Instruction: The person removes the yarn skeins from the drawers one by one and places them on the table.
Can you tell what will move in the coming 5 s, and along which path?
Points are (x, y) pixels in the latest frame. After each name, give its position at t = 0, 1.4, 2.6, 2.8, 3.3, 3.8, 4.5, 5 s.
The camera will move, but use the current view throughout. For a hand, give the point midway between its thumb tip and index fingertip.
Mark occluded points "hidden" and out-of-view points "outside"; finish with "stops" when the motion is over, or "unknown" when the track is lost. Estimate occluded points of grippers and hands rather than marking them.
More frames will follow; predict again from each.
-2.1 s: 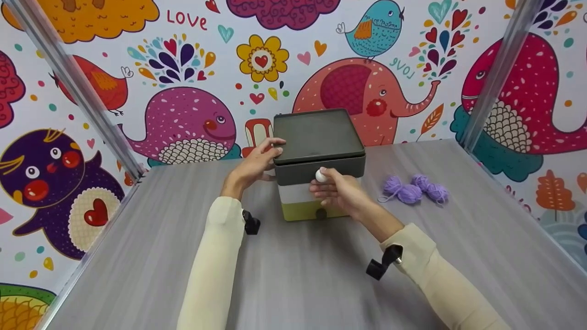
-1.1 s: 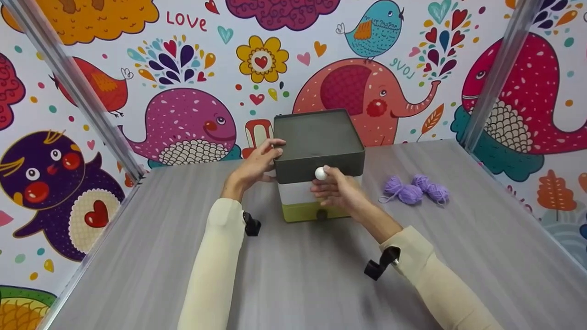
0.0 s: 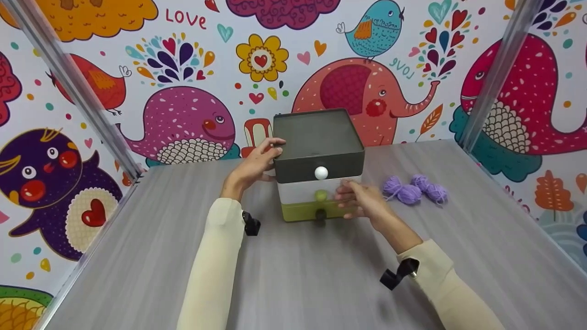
white drawer with yellow-green knob: (319, 191) (319, 191) (320, 193) (320, 193) (320, 197) (321, 201) (324, 208) (326, 212)
right hand: (340, 191) (320, 200) (318, 201) (318, 202) (319, 209) (320, 218) (324, 232) (326, 242)

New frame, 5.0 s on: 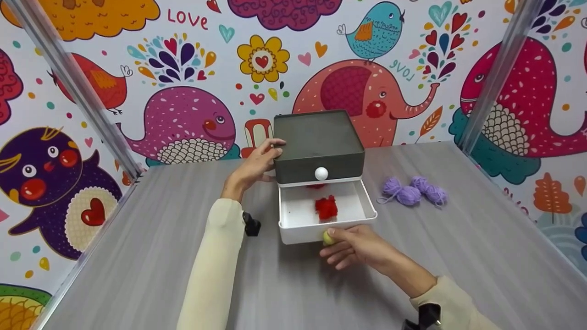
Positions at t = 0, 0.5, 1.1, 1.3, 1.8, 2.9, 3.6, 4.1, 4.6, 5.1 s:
white drawer with yellow-green knob: (326, 213) (327, 216) (328, 221) stops
small red yarn skein: (326, 207) (326, 207) (326, 207) (326, 207) (326, 207) (326, 207) (326, 207) (329, 225) stops
right hand: (325, 242) (327, 249) (330, 261) (330, 265) (331, 268) (335, 231) (327, 225) (323, 225) (323, 230) (324, 231)

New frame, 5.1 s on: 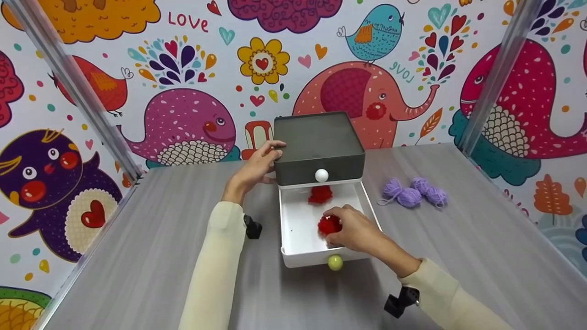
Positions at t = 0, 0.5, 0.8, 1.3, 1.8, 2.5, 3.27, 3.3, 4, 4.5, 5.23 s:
small red yarn skein: (329, 225) (331, 221) (337, 215) (352, 203) (373, 193) (394, 185) (422, 181) (424, 181) (451, 180) (455, 187) (464, 193)
right hand: (325, 233) (326, 227) (333, 219) (350, 208) (371, 197) (393, 187) (422, 184) (424, 184) (453, 185) (460, 192) (472, 198)

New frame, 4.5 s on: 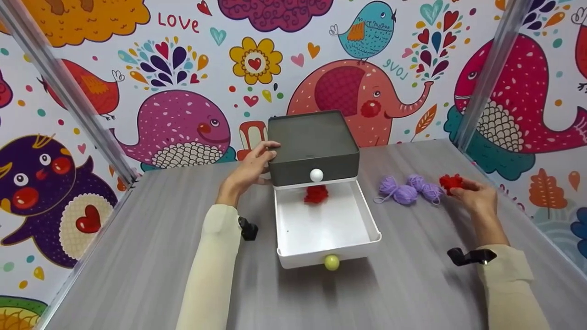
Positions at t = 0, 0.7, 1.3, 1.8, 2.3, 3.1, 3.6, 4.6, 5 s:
small red yarn skein: (450, 183) (459, 189) (467, 224) (457, 221) (426, 215) (407, 218) stops
right hand: (456, 188) (468, 193) unknown

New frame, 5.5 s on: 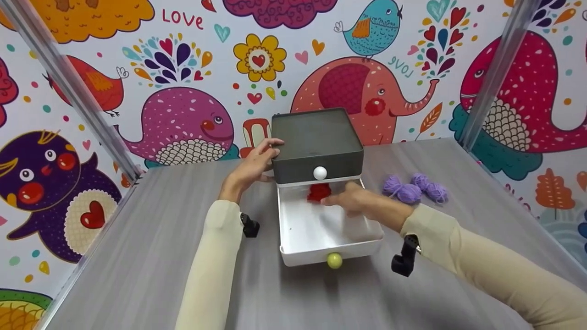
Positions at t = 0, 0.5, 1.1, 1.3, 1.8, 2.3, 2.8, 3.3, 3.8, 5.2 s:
round red yarn skein: (319, 192) (319, 192) (317, 194) (317, 201) (319, 215) (341, 189) (384, 172) (420, 175) (438, 191) (439, 213)
right hand: (333, 199) (325, 199) (318, 202) (318, 208) (321, 219) (344, 194) (384, 177) (421, 178) (441, 192) (439, 206)

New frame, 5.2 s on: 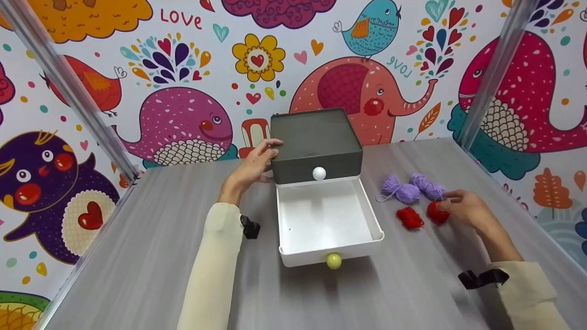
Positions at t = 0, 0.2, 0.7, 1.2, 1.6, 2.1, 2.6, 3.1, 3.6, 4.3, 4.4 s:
white drawer with yellow-green knob: (327, 224) (327, 224) (327, 224) (327, 224) (327, 224) (328, 223) (326, 223) (326, 220) (325, 216) (323, 210) (323, 209)
right hand: (438, 206) (423, 200) (397, 208) (360, 258) (337, 275) (329, 268) (326, 271) (324, 262) (323, 253) (322, 239) (321, 238)

